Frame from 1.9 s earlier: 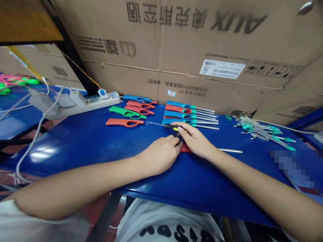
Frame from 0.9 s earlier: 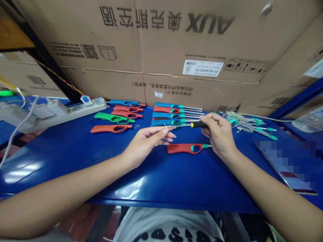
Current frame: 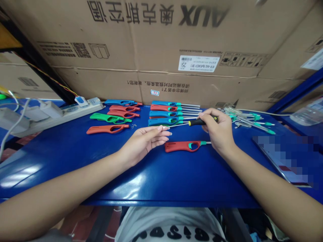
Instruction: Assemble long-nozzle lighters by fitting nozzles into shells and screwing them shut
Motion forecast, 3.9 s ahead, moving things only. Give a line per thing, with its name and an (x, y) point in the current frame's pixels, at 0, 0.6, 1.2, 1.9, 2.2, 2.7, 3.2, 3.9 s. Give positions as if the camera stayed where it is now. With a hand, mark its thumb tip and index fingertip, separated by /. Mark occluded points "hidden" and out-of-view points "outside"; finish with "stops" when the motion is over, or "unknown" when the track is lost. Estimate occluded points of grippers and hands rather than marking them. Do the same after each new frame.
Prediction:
black and yellow screwdriver: (194, 122) (188, 128) (192, 126) (191, 130) (189, 136) (190, 136) (191, 120) (185, 128)
small screw: (162, 128) (160, 132) (165, 135) (166, 141) hidden hidden hidden (174, 152)
left hand: (163, 127)/(167, 127) (161, 128)/(167, 127) (168, 135)/(170, 135) (169, 143)/(170, 144) (174, 154)/(171, 154) (177, 161)/(176, 161) (171, 155)/(174, 139) (176, 164)/(179, 151)
right hand: (199, 113)/(201, 120) (193, 119)/(195, 124) (198, 115)/(201, 123) (193, 119)/(200, 122) (196, 132)/(190, 118) (184, 142)/(191, 110) (186, 128)/(202, 96) (181, 137)/(187, 109)

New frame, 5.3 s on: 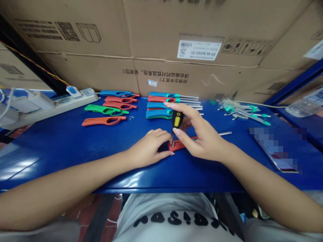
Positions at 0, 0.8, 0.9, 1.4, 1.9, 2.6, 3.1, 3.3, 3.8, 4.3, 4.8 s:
black and yellow screwdriver: (176, 126) (180, 126) (186, 124) (178, 126) (182, 127) (183, 126) (186, 126) (181, 124) (182, 127) stops
red long-nozzle lighter: (182, 144) (187, 143) (189, 143) (189, 143) (186, 143) (191, 142) (190, 143) (190, 143) (188, 144) stops
left hand: (174, 153)/(172, 146) (175, 154)/(172, 147) (175, 153)/(173, 148) (175, 154)/(174, 146) (175, 153)/(174, 146) (175, 153)/(174, 146) (174, 154)/(174, 146) (174, 153)/(174, 145) (167, 149)/(167, 118) (165, 142)/(165, 119) (167, 139)/(165, 117)
right hand: (175, 134)/(169, 107) (181, 124)/(172, 105) (178, 128)/(175, 109) (185, 120)/(171, 105) (179, 127)/(170, 107) (187, 121)/(173, 107) (182, 124)/(177, 110) (190, 118)/(175, 99) (185, 126)/(175, 106) (179, 130)/(173, 110) (183, 125)/(172, 106)

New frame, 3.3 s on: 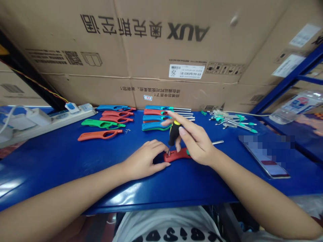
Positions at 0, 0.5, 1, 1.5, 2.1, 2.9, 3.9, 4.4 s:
black and yellow screwdriver: (173, 136) (173, 140) (175, 138) (174, 141) (173, 141) (172, 141) (173, 141) (170, 145)
red long-nozzle lighter: (182, 154) (179, 155) (179, 155) (179, 155) (179, 155) (179, 155) (182, 161) (180, 160)
left hand: (170, 165)/(169, 157) (163, 161)/(162, 130) (161, 154)/(160, 131) (162, 150)/(161, 129) (163, 150)/(165, 131) (165, 151)/(167, 133) (170, 164)/(172, 158) (172, 166)/(175, 159)
right hand: (181, 131)/(167, 115) (177, 138)/(166, 121) (172, 142)/(165, 125) (174, 138)/(164, 121) (176, 137)/(164, 120) (178, 136)/(162, 119) (169, 143)/(161, 129) (170, 145)/(159, 133)

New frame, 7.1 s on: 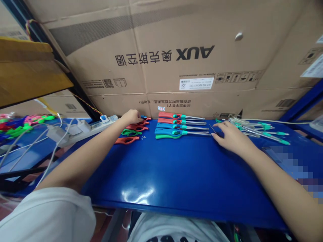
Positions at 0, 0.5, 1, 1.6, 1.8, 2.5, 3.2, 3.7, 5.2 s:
blue lighter shell half: (143, 117) (147, 118) (147, 118) (145, 108) (168, 136) (180, 160) (178, 156) (186, 168) (186, 160)
left hand: (143, 121)/(141, 117) (145, 119)/(144, 116) (146, 119)/(145, 116) (143, 113)/(143, 111) (163, 144)/(163, 142) (176, 172)/(179, 149) (174, 161)/(177, 149) (175, 159)/(176, 149) (176, 166)/(178, 159)
right hand: (212, 133)/(212, 127) (213, 132)/(212, 127) (212, 132)/(211, 128) (212, 130)/(210, 127) (203, 139)/(199, 136) (196, 166)/(196, 163) (196, 151)/(200, 153) (196, 162)/(205, 164) (193, 153)/(190, 151)

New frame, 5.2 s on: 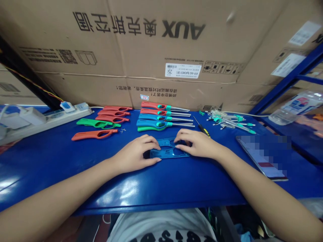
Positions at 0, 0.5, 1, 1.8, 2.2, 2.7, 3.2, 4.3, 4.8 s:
blue lighter shell half: (167, 143) (160, 141) stops
metal nozzle with wires: hidden hidden (228, 110) (171, 144) (167, 148) (167, 152) (166, 153) (167, 154) (177, 143)
left hand: (160, 159)/(162, 152) (159, 158)/(161, 152) (154, 157)/(157, 151) (162, 152)/(164, 144) (159, 152)/(162, 148) (161, 156)/(164, 152) (162, 155)/(165, 154) (164, 158)/(164, 154) (159, 154)/(165, 146)
right hand: (177, 145)/(174, 143) (221, 122)/(225, 121) (226, 111)/(225, 111) (173, 148)/(169, 145) (171, 154)/(165, 148) (172, 153)/(167, 152) (173, 154)/(167, 153) (172, 154)/(170, 155) (173, 150)/(181, 149)

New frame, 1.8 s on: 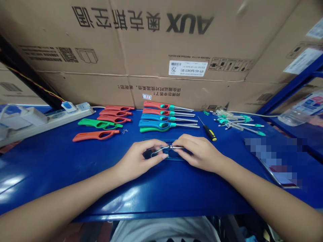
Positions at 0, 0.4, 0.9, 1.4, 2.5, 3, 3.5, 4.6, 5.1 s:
metal nozzle with wires: (176, 147) (171, 152) (171, 155) (171, 157) (171, 158) (182, 146) (185, 148) (179, 147) (183, 156)
left hand: (166, 156)/(168, 147) (163, 155)/(166, 151) (165, 159)/(169, 156) (166, 159)/(169, 158) (169, 162)/(169, 157) (163, 157)/(169, 148) (165, 159)/(172, 155) (158, 141)/(162, 138) (161, 151)/(165, 148)
right hand: (178, 151)/(174, 148) (176, 157)/(170, 151) (177, 157)/(171, 155) (178, 157)/(171, 156) (177, 158)/(174, 158) (178, 153)/(186, 152) (180, 151)/(192, 152) (184, 149)/(179, 147) (191, 156)/(190, 160)

